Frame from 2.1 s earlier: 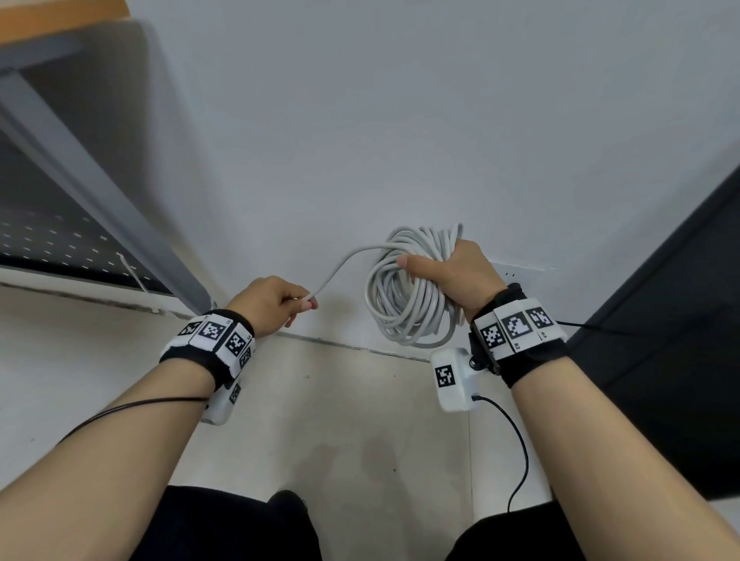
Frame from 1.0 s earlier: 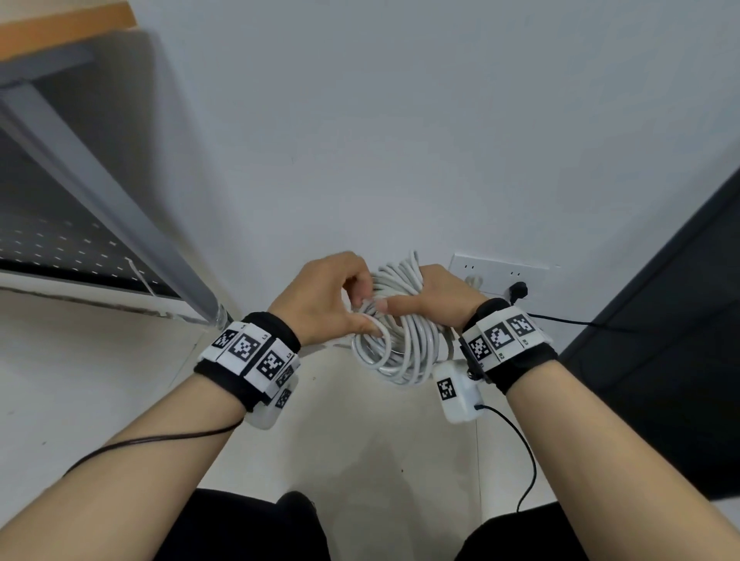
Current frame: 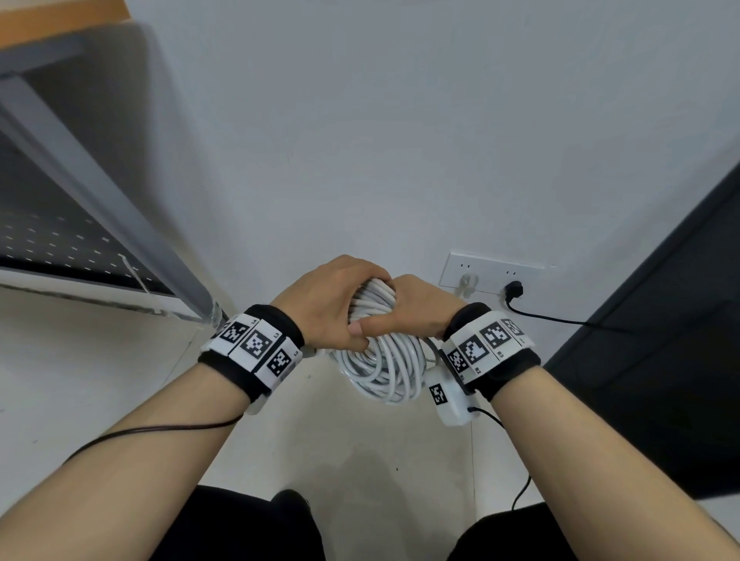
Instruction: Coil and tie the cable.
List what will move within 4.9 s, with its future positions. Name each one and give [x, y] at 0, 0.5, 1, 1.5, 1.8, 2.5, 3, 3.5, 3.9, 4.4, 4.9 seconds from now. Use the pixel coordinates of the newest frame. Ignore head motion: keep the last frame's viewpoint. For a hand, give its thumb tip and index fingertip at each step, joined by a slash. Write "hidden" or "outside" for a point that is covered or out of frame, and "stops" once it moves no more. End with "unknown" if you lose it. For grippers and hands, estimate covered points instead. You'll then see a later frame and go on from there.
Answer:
coiled white extension cord with power strip: [380, 339] [356, 323] [361, 323] [345, 323] [341, 325] [334, 321] [335, 322] [334, 322] [334, 323] [352, 322] [350, 314]
left hand: [368, 343]/[387, 281] [353, 319]/[351, 273] [352, 324]/[348, 289] [333, 326]/[331, 291] [329, 329]/[330, 294] [325, 324]/[326, 288] [326, 325]/[327, 287] [326, 325]/[326, 288] [326, 325]/[327, 288] [345, 318]/[345, 287] [338, 311]/[338, 280]
right hand: [348, 327]/[357, 313] [348, 343]/[357, 289] [357, 320]/[358, 299] [345, 321]/[345, 300] [340, 324]/[342, 299] [332, 324]/[337, 297] [330, 324]/[335, 296] [330, 323]/[336, 296] [331, 322]/[334, 296] [344, 317]/[351, 296] [434, 255]/[434, 261]

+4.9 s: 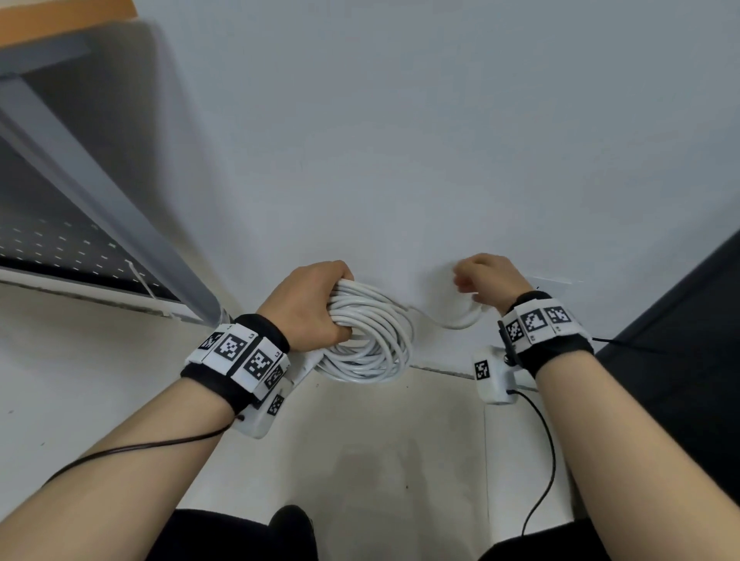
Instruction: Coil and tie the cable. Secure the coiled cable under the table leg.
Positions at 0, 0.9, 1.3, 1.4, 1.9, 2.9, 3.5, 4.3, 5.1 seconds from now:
coiled white extension cord with power strip: [363, 331] [375, 307] [378, 307] [379, 306] [363, 299] [290, 281] [196, 268] [172, 278] [153, 263]
left hand: [350, 330]/[351, 295] [370, 301]/[362, 274] [373, 301]/[366, 275] [372, 300]/[365, 274] [355, 296]/[348, 264] [277, 278]/[264, 238] [177, 266]/[161, 230] [172, 277]/[143, 250] [60, 276]/[73, 271]
right hand: [454, 269]/[454, 275] [491, 290]/[484, 303] [487, 292]/[485, 307] [487, 292]/[484, 307] [468, 331]/[466, 339] [287, 315]/[271, 231] [199, 268]/[186, 237] [177, 274]/[156, 255] [165, 254]/[136, 237]

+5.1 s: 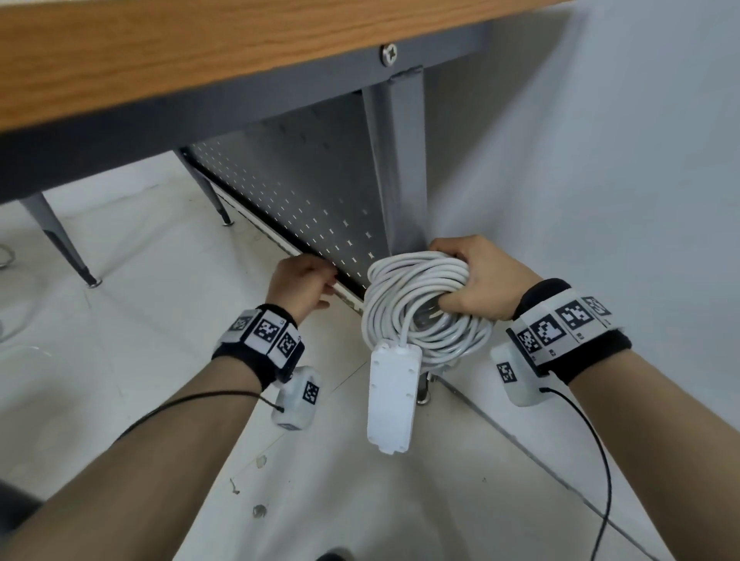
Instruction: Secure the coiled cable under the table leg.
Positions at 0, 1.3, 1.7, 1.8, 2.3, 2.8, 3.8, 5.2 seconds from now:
thin white cable tie: hidden [348, 286] [355, 293] [357, 291] [371, 298] [408, 305] [392, 289] [423, 311]
left hand: [324, 276]/[336, 275] [334, 300]/[347, 308] [345, 292]/[360, 310] [348, 289]/[361, 310] [395, 288]/[395, 317] [406, 307]/[425, 314] [406, 301]/[408, 297] [407, 306]/[415, 308]

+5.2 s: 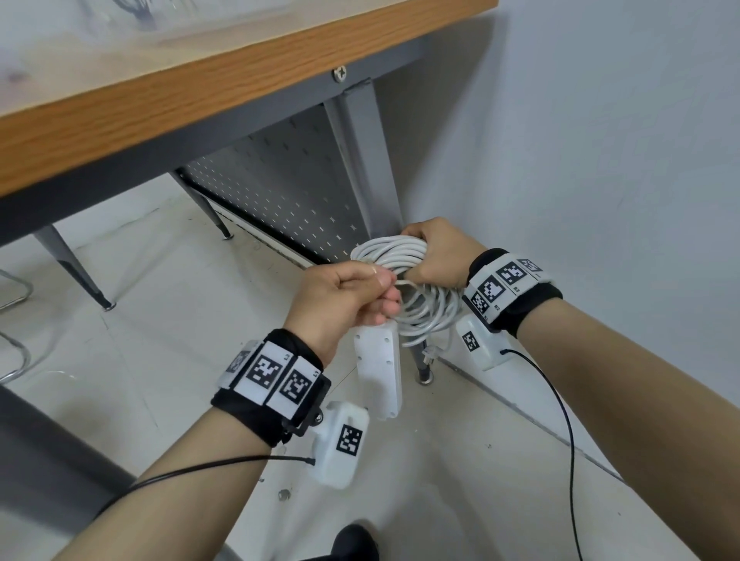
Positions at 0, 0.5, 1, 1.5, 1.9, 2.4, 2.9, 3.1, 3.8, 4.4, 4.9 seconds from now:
coiled white extension cord with power strip: [405, 290] [403, 292] [407, 296] [411, 296] [402, 289] [399, 290] [411, 302] [413, 300] [396, 302] [388, 307] [386, 308]
thin white cable tie: [401, 283] [401, 285] [400, 289] [366, 278] [345, 255] [349, 236] hidden hidden hidden hidden hidden
left hand: [385, 280]/[393, 280] [391, 280]/[393, 277] [384, 289]/[384, 293] [352, 271]/[370, 275] [362, 254]/[365, 272] [398, 296]/[374, 247] [401, 305]/[388, 276] [407, 302]/[388, 277] [385, 304]/[370, 278] [373, 308]/[362, 283] [371, 310]/[362, 285]
right hand: [405, 278]/[396, 260] [398, 279]/[395, 260] [403, 285]/[400, 268] [405, 285]/[404, 268] [402, 282]/[394, 263] [400, 285]/[390, 261] [408, 296]/[394, 271] [397, 296]/[394, 268] [432, 272]/[428, 278] [409, 293]/[401, 288] [421, 271]/[418, 266]

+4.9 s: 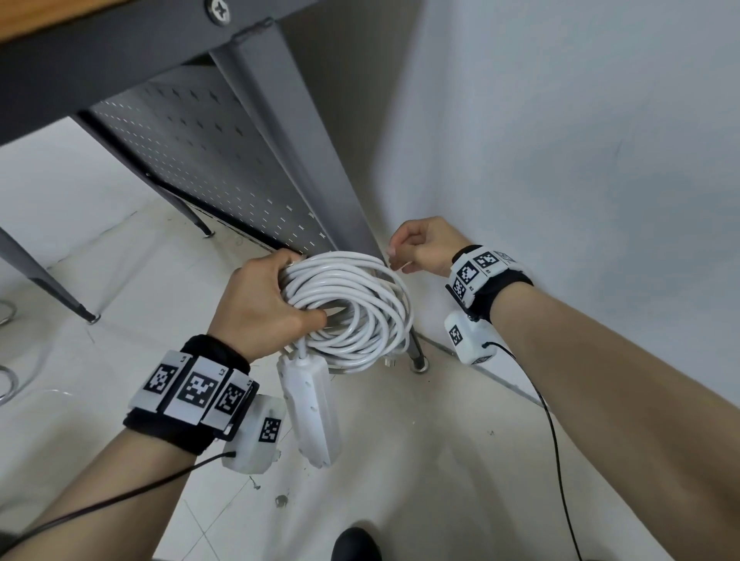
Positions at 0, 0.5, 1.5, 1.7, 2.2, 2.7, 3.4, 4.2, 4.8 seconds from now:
coiled white extension cord with power strip: [345, 310] [340, 318] [361, 296] [370, 292] [366, 285] [370, 289] [383, 288] stops
thin white cable tie: hidden hidden hidden hidden hidden [306, 271] [322, 270] [328, 269] [313, 257]
left hand: [325, 314]/[315, 285] [308, 324]/[307, 288] [344, 300]/[327, 271] [366, 292]/[341, 258] [360, 280]/[340, 234] [303, 238]/[328, 236] [325, 279]/[335, 277] [324, 278]/[332, 264] [327, 266]/[321, 261]
right hand: [394, 257]/[389, 252] [406, 294]/[401, 295] [343, 214]/[338, 225] [356, 309]/[340, 245] [362, 277]/[350, 250] [366, 275]/[363, 258] [377, 275]/[378, 255] [379, 273]/[376, 254] [384, 269]/[379, 254]

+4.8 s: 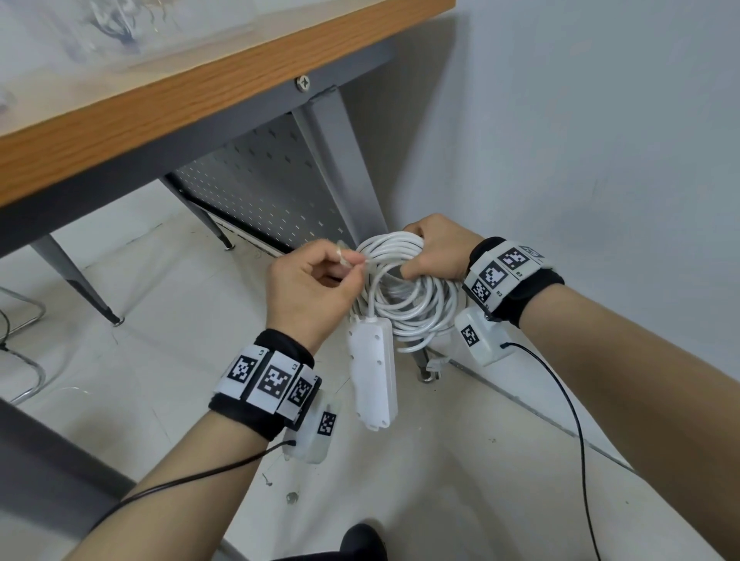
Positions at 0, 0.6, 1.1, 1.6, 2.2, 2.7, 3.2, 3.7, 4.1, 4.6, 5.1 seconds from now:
coiled white extension cord with power strip: [402, 289] [404, 290] [402, 294] [411, 296] [413, 293] [408, 295] [396, 303] [399, 310] [400, 313] [398, 309] [396, 306]
thin white cable tie: [353, 259] [384, 278] [384, 275] [402, 279] [404, 277] [355, 251] hidden hidden hidden hidden hidden
left hand: [362, 267]/[361, 262] [388, 292]/[387, 290] [378, 286]/[373, 284] [389, 288]/[381, 259] [396, 282]/[399, 267] [382, 281]/[382, 276] [388, 288]/[348, 239] [376, 291]/[370, 266] [378, 295]/[375, 270] [382, 294]/[380, 268] [379, 290]/[375, 263]
right hand: [405, 275]/[400, 263] [406, 276]/[398, 263] [400, 281]/[391, 268] [398, 282]/[396, 268] [411, 279]/[403, 266] [407, 278]/[401, 267] [396, 288]/[386, 273] [377, 251]/[385, 277] [394, 270]/[381, 275] [395, 295]/[380, 290] [385, 283]/[379, 285]

